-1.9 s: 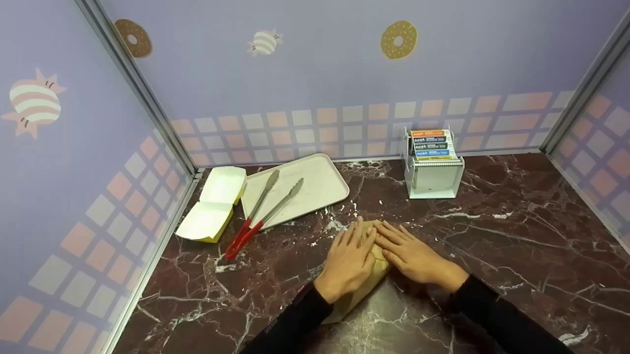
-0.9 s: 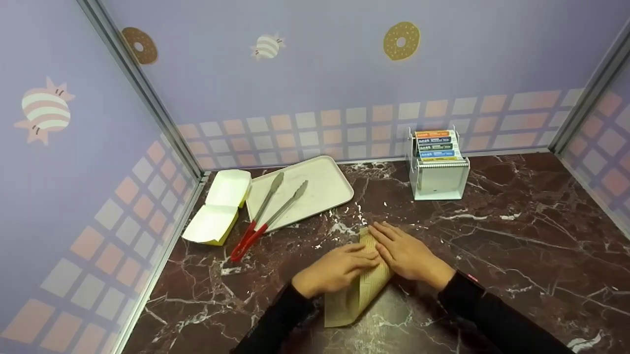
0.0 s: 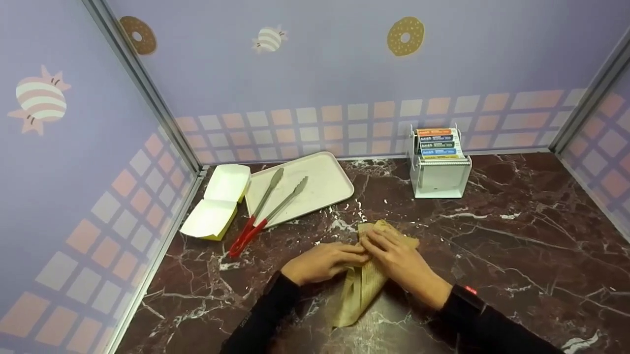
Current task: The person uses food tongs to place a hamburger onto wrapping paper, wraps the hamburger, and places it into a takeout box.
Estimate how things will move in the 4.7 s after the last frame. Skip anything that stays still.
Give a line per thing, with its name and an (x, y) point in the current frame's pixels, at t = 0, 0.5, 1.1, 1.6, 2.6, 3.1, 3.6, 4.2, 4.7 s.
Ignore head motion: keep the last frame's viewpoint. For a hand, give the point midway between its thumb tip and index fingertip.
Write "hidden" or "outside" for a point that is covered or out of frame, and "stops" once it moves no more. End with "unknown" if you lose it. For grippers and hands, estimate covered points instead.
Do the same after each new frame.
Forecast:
hamburger wrapped in brown paper: (372, 273) (375, 264) (381, 253) (380, 251) (386, 254) (391, 258) (397, 251) (398, 263) (405, 250)
left hand: (357, 258) (355, 260) (344, 263) (344, 250) (379, 252) (381, 253) (384, 250) (385, 250) (392, 249)
right hand: (367, 242) (372, 266) (369, 272) (369, 269) (390, 270) (393, 258) (406, 259) (399, 258) (407, 258)

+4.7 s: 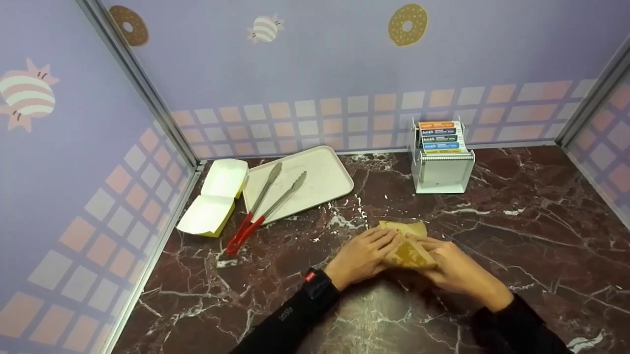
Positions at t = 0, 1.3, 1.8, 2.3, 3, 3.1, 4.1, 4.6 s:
hamburger wrapped in brown paper: (406, 248) (407, 252) (415, 252) (418, 251) (414, 252) (414, 252) (406, 253) (408, 256)
left hand: (392, 247) (397, 259) (401, 251) (400, 239) (402, 236) (402, 235) (401, 240) (402, 246)
right hand: (407, 256) (414, 248) (416, 219) (416, 207) (412, 211) (413, 214) (401, 237) (398, 241)

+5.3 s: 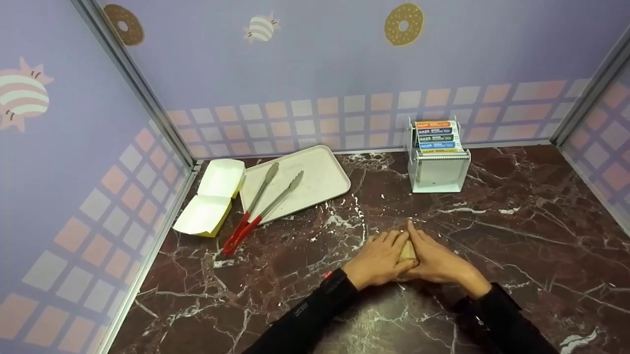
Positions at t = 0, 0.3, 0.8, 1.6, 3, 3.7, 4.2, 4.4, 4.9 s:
hamburger wrapped in brown paper: (407, 254) (406, 254) (409, 257) (419, 258) stops
right hand: (399, 242) (399, 244) (403, 234) (449, 165) (425, 173) (418, 175) (423, 176) (425, 174) (423, 179)

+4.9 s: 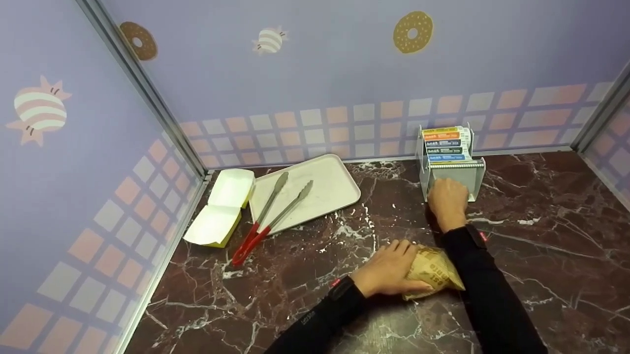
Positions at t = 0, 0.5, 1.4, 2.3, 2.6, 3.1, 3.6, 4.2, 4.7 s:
yellow label sticker: (451, 162) (451, 162) (451, 162) (454, 161) (432, 185) (436, 225) (426, 232) stops
right hand: (435, 188) (432, 189) (445, 187) (467, 143) (437, 174) (434, 216) (424, 223) (421, 231) (421, 232)

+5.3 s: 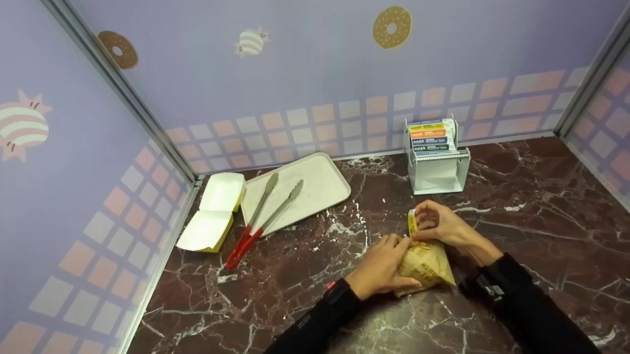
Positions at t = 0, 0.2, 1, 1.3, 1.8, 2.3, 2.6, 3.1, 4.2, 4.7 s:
hamburger wrapped in brown paper: (422, 265) (423, 265) (424, 266) (425, 266) (426, 268) (426, 267) (426, 268) (426, 269) (423, 264) (412, 252)
yellow label sticker: (412, 225) (413, 227) (416, 232) (418, 238) (420, 246) (422, 245) (422, 248) (421, 251) (414, 240) (405, 231)
left hand: (413, 260) (414, 260) (416, 263) (417, 263) (418, 266) (416, 266) (415, 265) (415, 265) (411, 256) (403, 248)
right hand: (410, 225) (411, 223) (412, 226) (415, 232) (415, 236) (413, 241) (408, 240) (406, 239) (406, 223) (408, 219)

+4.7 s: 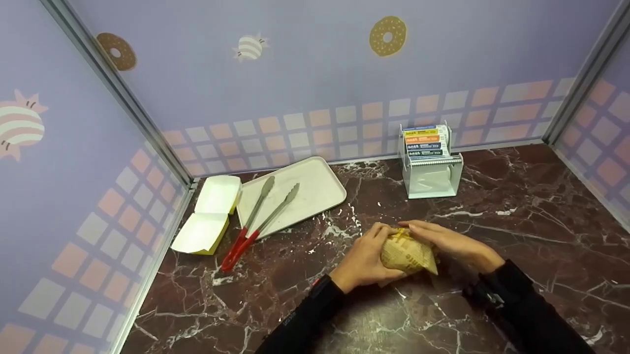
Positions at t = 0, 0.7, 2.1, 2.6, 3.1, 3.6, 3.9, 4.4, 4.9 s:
hamburger wrapped in brown paper: (407, 254) (382, 249) (371, 251) (371, 251) (369, 253) (373, 262) stops
yellow and white clamshell takeout box: (209, 215) (209, 215) (210, 214) (203, 208) (253, 164) (373, 191) (375, 200) stops
left hand: (398, 250) (374, 245) (179, 230) (173, 239) (241, 193) (347, 216) (352, 221) (354, 227) (352, 228)
right hand: (403, 222) (401, 230) (406, 224) (379, 239) (378, 246) (379, 255) (384, 260) (377, 262) (380, 256)

